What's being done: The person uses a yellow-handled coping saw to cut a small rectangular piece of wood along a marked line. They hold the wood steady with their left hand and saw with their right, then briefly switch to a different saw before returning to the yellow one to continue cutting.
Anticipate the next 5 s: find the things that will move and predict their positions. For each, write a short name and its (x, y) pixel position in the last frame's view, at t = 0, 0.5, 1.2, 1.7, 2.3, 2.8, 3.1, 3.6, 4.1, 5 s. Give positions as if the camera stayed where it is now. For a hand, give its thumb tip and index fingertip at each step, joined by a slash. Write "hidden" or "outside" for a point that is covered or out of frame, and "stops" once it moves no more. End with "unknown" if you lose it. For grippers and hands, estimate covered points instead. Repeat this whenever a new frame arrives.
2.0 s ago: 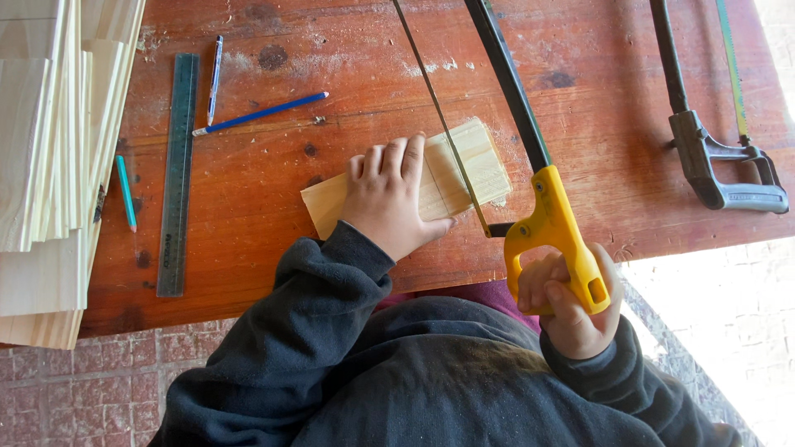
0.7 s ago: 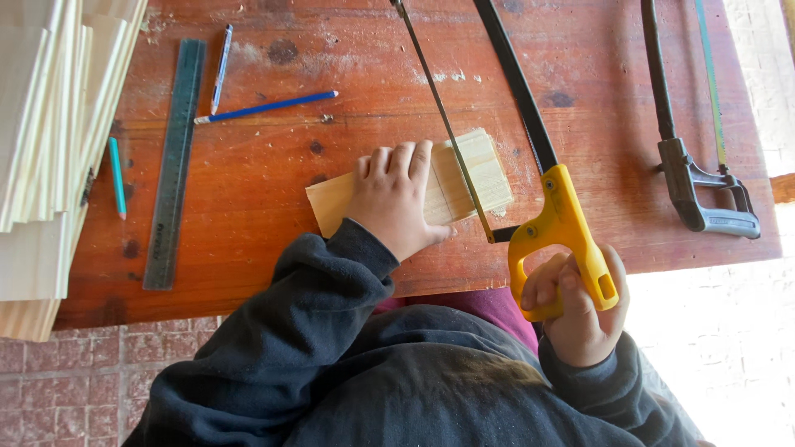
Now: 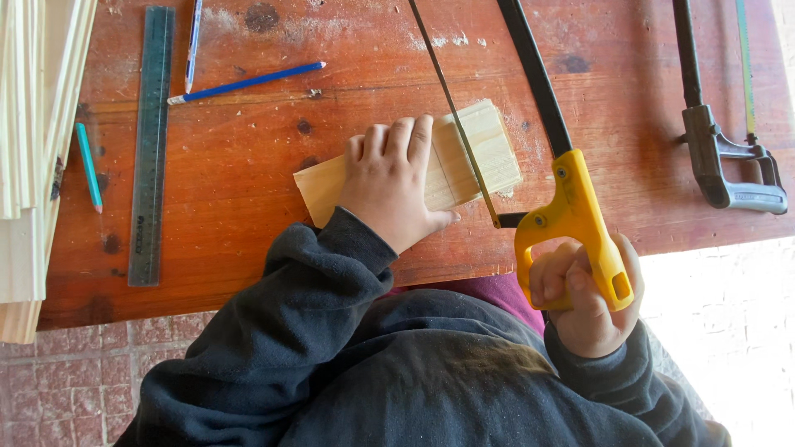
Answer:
yellow-handled saw: (568, 160) (564, 158) (560, 154) (545, 119) (555, 128) (549, 134) (545, 131) (557, 133) (547, 137) (549, 134)
right hand: (578, 286)/(568, 270) (573, 285)/(567, 268) (574, 275)/(571, 265) (555, 244)/(553, 234) (566, 247)/(566, 241) (550, 259)/(551, 249) (541, 284)/(542, 251) (544, 263)/(548, 254) (540, 277)/(533, 254) (544, 280)/(540, 264)

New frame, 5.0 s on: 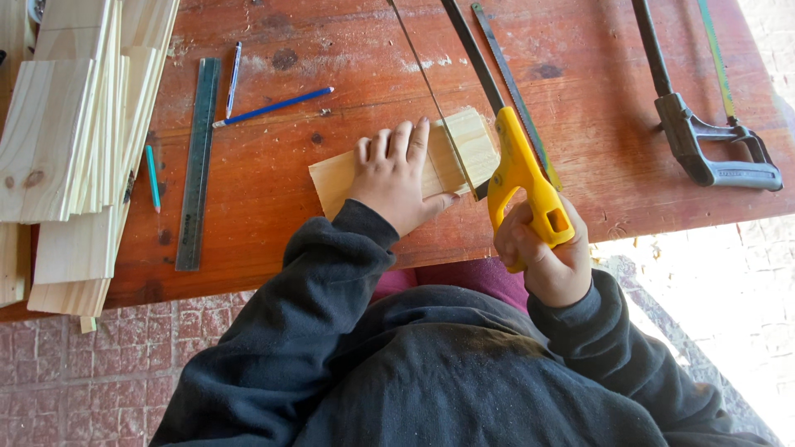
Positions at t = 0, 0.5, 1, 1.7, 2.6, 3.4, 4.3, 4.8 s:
yellow-handled saw: (506, 115) (501, 118) (508, 129) (518, 134) (505, 111) (503, 123) (511, 133) (513, 132)
right hand: (518, 241)/(514, 228) (512, 241)/(509, 229) (514, 247)/(514, 241) (527, 263)/(525, 251) (511, 223)/(515, 222) (511, 242)/(510, 236) (514, 247)/(514, 245) (518, 239)/(520, 240)

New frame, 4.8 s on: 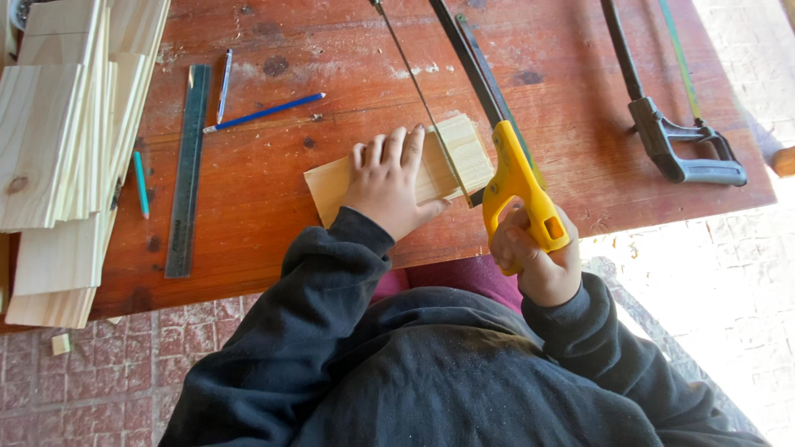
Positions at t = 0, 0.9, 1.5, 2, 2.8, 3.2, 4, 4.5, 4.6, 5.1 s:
yellow-handled saw: (502, 129) (511, 163) (502, 170) (509, 160) (522, 154) (524, 150) (514, 167) (508, 148) (506, 139) (506, 134)
left hand: (443, 208)/(419, 126) (445, 210)/(431, 132) (455, 204)/(432, 129) (459, 208)/(416, 126) (447, 212)/(419, 128) (445, 211)/(418, 125) stops
right hand: (509, 232)/(511, 232) (521, 279)/(518, 266) (522, 283)/(518, 272) (527, 268)/(519, 264) (538, 275)/(531, 258) (535, 266)/(528, 251) (519, 282)/(517, 269) (514, 257)/(514, 249) (512, 249)/(515, 240) (516, 235)/(516, 237)

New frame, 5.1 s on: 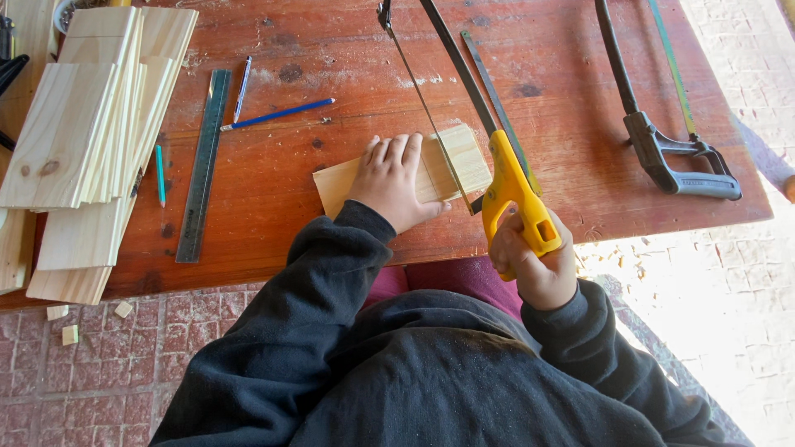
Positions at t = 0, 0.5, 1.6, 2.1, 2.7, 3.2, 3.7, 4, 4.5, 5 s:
yellow-handled saw: (498, 138) (509, 138) (511, 158) (520, 167) (509, 151) (497, 126) (503, 125) stops
right hand: (505, 234)/(506, 236) (513, 234)/(511, 235) (517, 262)/(514, 262) (525, 272)/(520, 269) (512, 244)/(511, 250) (498, 214)/(497, 224) (505, 217)/(502, 222) stops

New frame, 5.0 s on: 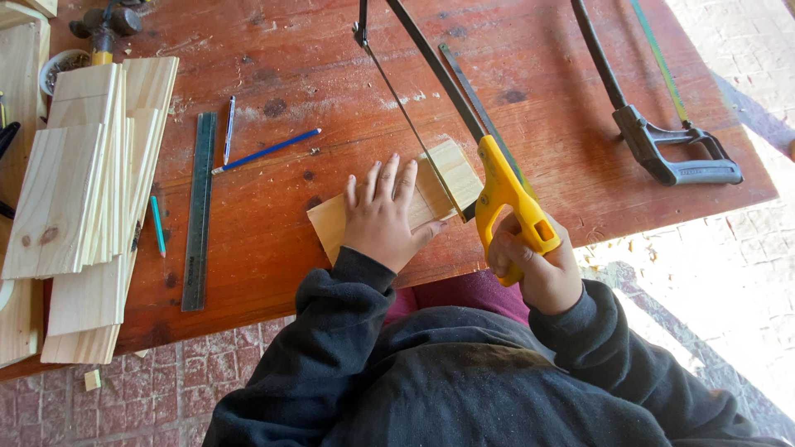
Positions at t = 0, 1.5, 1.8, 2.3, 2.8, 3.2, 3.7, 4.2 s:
yellow-handled saw: (487, 144) (465, 155) (475, 152) (474, 155) (479, 162) (493, 171) (505, 182) (492, 161)
right hand: (503, 237)/(497, 239) (473, 249)/(479, 242) (480, 242)/(486, 243) (483, 240)/(488, 249) (489, 247)/(494, 258) (503, 257)/(506, 269) (518, 278)/(519, 288) (500, 252)/(499, 259)

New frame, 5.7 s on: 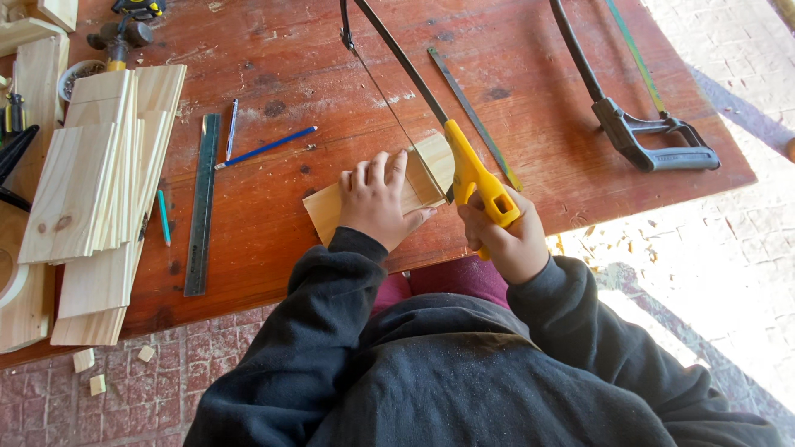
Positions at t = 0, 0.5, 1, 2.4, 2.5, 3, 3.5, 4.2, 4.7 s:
yellow-handled saw: (451, 128) (449, 131) (457, 148) (470, 146) (464, 137) (453, 124) (455, 133) (488, 176) (503, 188)
right hand: (458, 212)/(465, 215) (458, 214)/(464, 220) (474, 229)/(479, 241) (481, 230)/(482, 242) (475, 219)/(477, 232) (464, 201)/(466, 210) (460, 221)/(467, 223) (498, 266)/(505, 277) (512, 284)/(514, 293)

